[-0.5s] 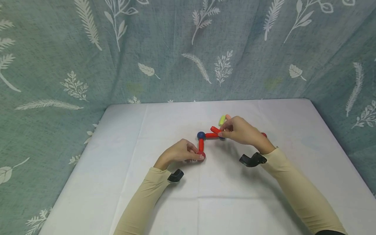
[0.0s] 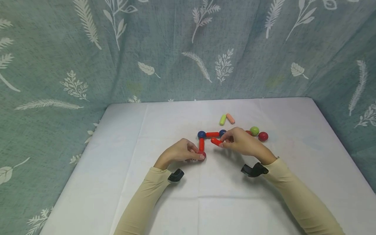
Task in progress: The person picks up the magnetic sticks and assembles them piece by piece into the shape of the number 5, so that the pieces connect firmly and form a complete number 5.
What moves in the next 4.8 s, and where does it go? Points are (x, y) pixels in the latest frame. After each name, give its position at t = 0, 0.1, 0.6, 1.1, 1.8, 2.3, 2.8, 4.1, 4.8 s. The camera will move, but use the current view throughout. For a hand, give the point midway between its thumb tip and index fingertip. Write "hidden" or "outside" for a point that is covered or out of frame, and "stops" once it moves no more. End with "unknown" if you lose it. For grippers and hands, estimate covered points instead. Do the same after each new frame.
red magnetic stick: (217, 142) (216, 144) (216, 151) (214, 155) stops
right hand: (214, 145) (214, 147) (212, 153) (210, 157) (208, 157) (210, 159) (210, 157) (223, 137) (249, 126)

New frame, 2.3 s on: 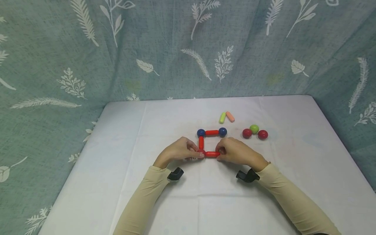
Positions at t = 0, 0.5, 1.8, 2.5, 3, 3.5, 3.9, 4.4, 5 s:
red magnetic ball: (263, 134) (263, 134) (263, 134) (263, 134) (263, 134) (263, 135) (263, 135) (264, 132) (255, 133)
right hand: (210, 157) (209, 155) (223, 135) (248, 125) (257, 130) (256, 134) (256, 136) (256, 133) (246, 133)

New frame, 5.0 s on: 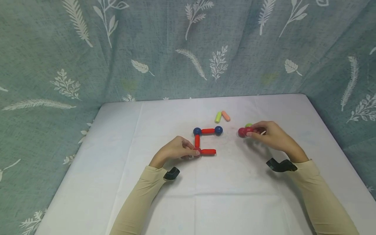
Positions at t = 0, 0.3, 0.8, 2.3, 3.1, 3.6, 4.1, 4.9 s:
red magnetic ball: (248, 132) (242, 133) (233, 139) (223, 150) stops
right hand: (241, 132) (236, 134) (227, 141) (217, 152) (214, 151) (214, 150) (219, 141) (224, 113)

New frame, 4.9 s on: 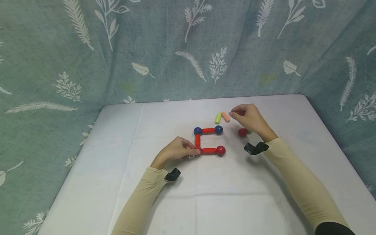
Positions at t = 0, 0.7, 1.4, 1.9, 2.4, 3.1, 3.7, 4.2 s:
peach magnetic stick: (226, 117) (226, 117) (225, 118) (226, 118) (225, 115) (225, 125) (225, 142) (223, 154)
right hand: (223, 113) (221, 114) (218, 118) (220, 120) (219, 116) (218, 127) (219, 144) (217, 155)

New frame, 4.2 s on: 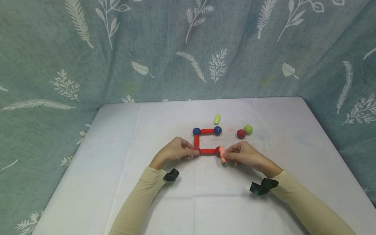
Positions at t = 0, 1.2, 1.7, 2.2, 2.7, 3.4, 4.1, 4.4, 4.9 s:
red magnetic ball: (241, 134) (241, 134) (241, 134) (241, 134) (241, 134) (241, 134) (240, 136) (237, 142) (234, 156)
left hand: (190, 152) (190, 152) (190, 152) (189, 151) (196, 146) (215, 164) stops
right hand: (216, 155) (216, 163) (218, 162) (234, 132) (244, 122) (237, 130) (232, 136) (230, 142) (227, 158)

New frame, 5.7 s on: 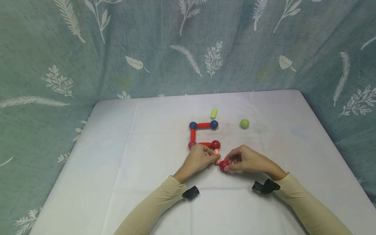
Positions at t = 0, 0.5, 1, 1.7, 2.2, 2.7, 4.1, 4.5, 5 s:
left hand: (210, 158) (210, 158) (210, 157) (210, 157) (210, 156) (198, 133) (204, 108) (205, 114) (204, 116)
right hand: (218, 167) (215, 169) (213, 170) stops

